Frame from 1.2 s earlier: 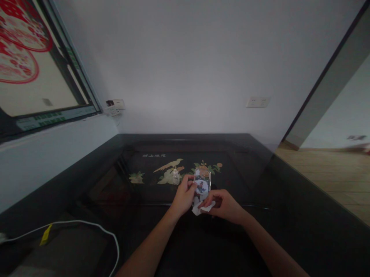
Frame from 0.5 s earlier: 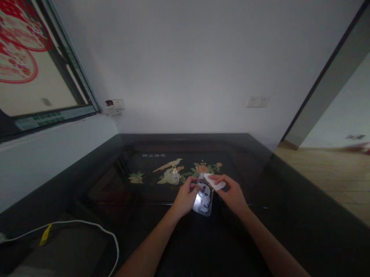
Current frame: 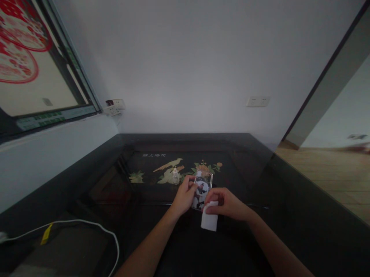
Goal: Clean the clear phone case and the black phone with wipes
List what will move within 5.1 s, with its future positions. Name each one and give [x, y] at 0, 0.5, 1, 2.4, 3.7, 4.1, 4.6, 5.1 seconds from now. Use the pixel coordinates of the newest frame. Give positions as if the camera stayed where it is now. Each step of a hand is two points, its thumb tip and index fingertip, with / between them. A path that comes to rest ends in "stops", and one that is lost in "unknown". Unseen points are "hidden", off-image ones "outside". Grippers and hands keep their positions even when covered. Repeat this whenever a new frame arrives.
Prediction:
clear patterned phone case: [202, 191] [200, 191] [201, 195] [202, 196] [201, 194] [202, 195] [197, 193] [192, 198]
white wipe: [210, 216] [224, 179] [223, 175] [214, 182] [208, 194] [209, 222] [221, 174] [220, 175]
left hand: [198, 184]/[198, 181] [199, 179]/[207, 189] [197, 180]/[211, 190] [201, 180]/[211, 186] [201, 180]/[210, 186] [200, 180]/[210, 192] [204, 187]/[192, 179] [200, 193]/[187, 187]
right hand: [207, 212]/[207, 206] [222, 174]/[222, 173] [222, 175]/[221, 172] [212, 185]/[210, 182] [205, 202]/[203, 197] [210, 215]/[208, 211] [223, 175]/[223, 172] [221, 176]/[222, 173]

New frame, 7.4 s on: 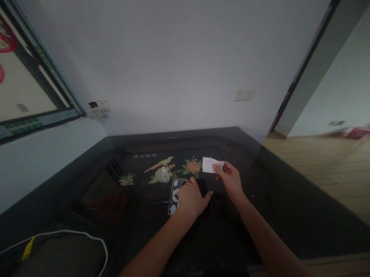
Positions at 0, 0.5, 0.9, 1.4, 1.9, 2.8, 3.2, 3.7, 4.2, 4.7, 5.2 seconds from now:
black phone: [201, 194] [201, 192] [201, 192] [194, 185] [187, 191] [189, 193] [188, 193] [194, 197] [190, 191] stops
white wipe: [212, 165] [209, 168] [208, 169] [212, 165] [210, 168] [190, 182] [193, 220] [209, 167] [185, 193] [198, 224] [207, 170]
left hand: [211, 192]/[194, 185] [212, 191]/[194, 185] [211, 190]/[195, 184] [202, 188]/[191, 179] [197, 181]/[192, 178] [182, 176]/[187, 178] [181, 175]/[190, 177] [187, 176]/[201, 180] [179, 170]/[195, 176] [175, 169]/[192, 172] [179, 170]/[195, 173]
right hand: [213, 166]/[215, 164] [212, 167]/[213, 166] [212, 167]/[212, 167] [215, 165]/[215, 164] [212, 167]/[213, 166] [195, 186]/[190, 182] [194, 217]/[191, 215] [210, 168]/[209, 166] [193, 201]/[179, 198] [192, 213]/[190, 214] [211, 168]/[209, 163]

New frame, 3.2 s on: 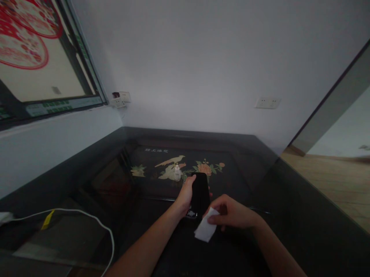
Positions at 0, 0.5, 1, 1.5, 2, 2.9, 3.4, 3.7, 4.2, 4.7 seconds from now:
black phone: [200, 195] [208, 201] [203, 194] [202, 194] [206, 194] [202, 190] [204, 193] [200, 196] [200, 196] [204, 199]
white wipe: [206, 225] [227, 173] [199, 195] [214, 231] [226, 176] [198, 210] [225, 186] [225, 181] [224, 179] [217, 176]
left hand: [195, 176]/[204, 180] [202, 178]/[217, 185] [194, 171]/[211, 180] [191, 169]/[207, 175] [196, 171]/[212, 176] [192, 169]/[206, 174] [198, 173]/[210, 178] [212, 185]/[207, 183] [202, 176]/[212, 187] [202, 179]/[216, 188]
right hand: [208, 223]/[203, 219] [228, 174]/[226, 172] [207, 205]/[193, 199] [208, 219]/[205, 218] [231, 174]/[227, 168] [202, 222]/[192, 224] [231, 174]/[223, 176] [227, 173]/[225, 175] [227, 175]/[225, 173] [222, 180]/[217, 172]

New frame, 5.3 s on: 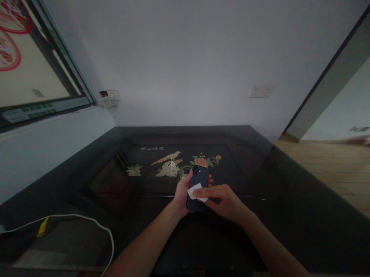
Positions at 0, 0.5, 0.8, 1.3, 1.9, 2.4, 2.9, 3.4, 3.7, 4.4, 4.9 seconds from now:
black phone: [198, 189] [201, 190] [202, 191] [197, 187] [198, 188] [201, 193] [196, 190] [194, 188] [197, 187] [197, 183] [192, 180]
white wipe: [197, 192] [217, 186] [227, 165] [196, 192] [218, 175] [209, 172] [198, 185] [205, 204] [217, 177] [208, 188] [208, 184]
left hand: [193, 171]/[209, 176] [194, 172]/[211, 177] [196, 172]/[215, 178] [190, 170]/[208, 173] [192, 171]/[208, 174] [197, 174]/[211, 180] [192, 170]/[205, 174] [187, 170]/[201, 173] [191, 168]/[202, 174] [188, 167]/[198, 170] [178, 163]/[188, 169]
right hand: [202, 199]/[193, 195] [218, 176]/[214, 177] [229, 167]/[226, 163] [202, 201]/[191, 194] [221, 169]/[217, 169] [213, 178]/[208, 169] [204, 190]/[195, 185] [203, 204]/[197, 201] [219, 170]/[214, 170] [210, 200]/[205, 193] [214, 190]/[210, 185]

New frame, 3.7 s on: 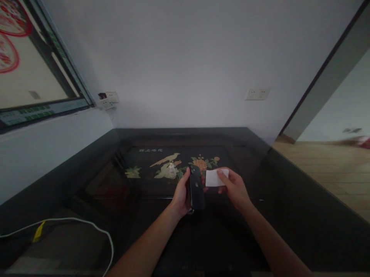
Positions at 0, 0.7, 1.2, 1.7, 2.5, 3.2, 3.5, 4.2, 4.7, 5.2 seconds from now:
clear patterned phone case: [190, 208] [190, 208] [190, 208] [190, 208] [190, 208] [190, 208] [190, 208] [190, 208] [190, 208] [186, 195]
black phone: [197, 188] [196, 183] [191, 181] [194, 185] [193, 186] [200, 192] [201, 195] [202, 193] [210, 177] [213, 173]
white wipe: [216, 178] [207, 189] [207, 184] [202, 189] [217, 172] [228, 192] [227, 195] [228, 201] stops
left hand: [190, 169]/[201, 175] [187, 168]/[197, 171] [177, 165]/[187, 171] [183, 166]/[194, 174] [183, 167]/[194, 173] [194, 171]/[198, 178] [198, 174]/[200, 179] [210, 185]/[200, 182] [185, 179]/[184, 181] [181, 184]/[178, 182]
right hand: [217, 171]/[213, 171] [209, 200]/[204, 193] [213, 191]/[209, 185] [206, 202]/[201, 195] [218, 174]/[215, 170] [228, 198]/[224, 193] [224, 201]/[223, 194] [205, 198]/[207, 205] [213, 175]/[212, 178] [218, 171]/[218, 175]

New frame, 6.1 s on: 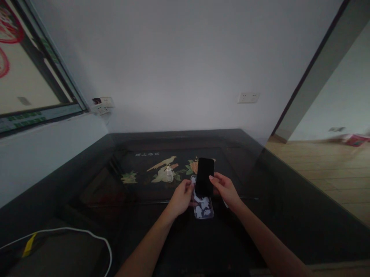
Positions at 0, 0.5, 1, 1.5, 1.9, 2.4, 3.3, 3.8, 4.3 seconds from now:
clear patterned phone case: [201, 200] [201, 195] [199, 192] [197, 190] [198, 189] [198, 192] [195, 200] [196, 198] [192, 189]
black phone: [205, 177] [203, 180] [203, 180] [200, 187] [200, 187] [200, 190] [197, 199] [198, 197] [195, 188]
left hand: [197, 182]/[196, 186] [195, 179]/[196, 183] [193, 177]/[194, 179] [195, 178]/[196, 180] [192, 176]/[195, 179] [192, 176]/[191, 177] [194, 176]/[196, 178] [192, 174]/[193, 176] [191, 175]/[191, 175]
right hand: [209, 177]/[209, 179] [207, 180]/[206, 179] [208, 180]/[207, 176] [205, 187]/[203, 183] [205, 186]/[205, 184] [204, 188]/[204, 181] [202, 198]/[202, 203] [209, 213]/[199, 207] [203, 201]/[196, 196]

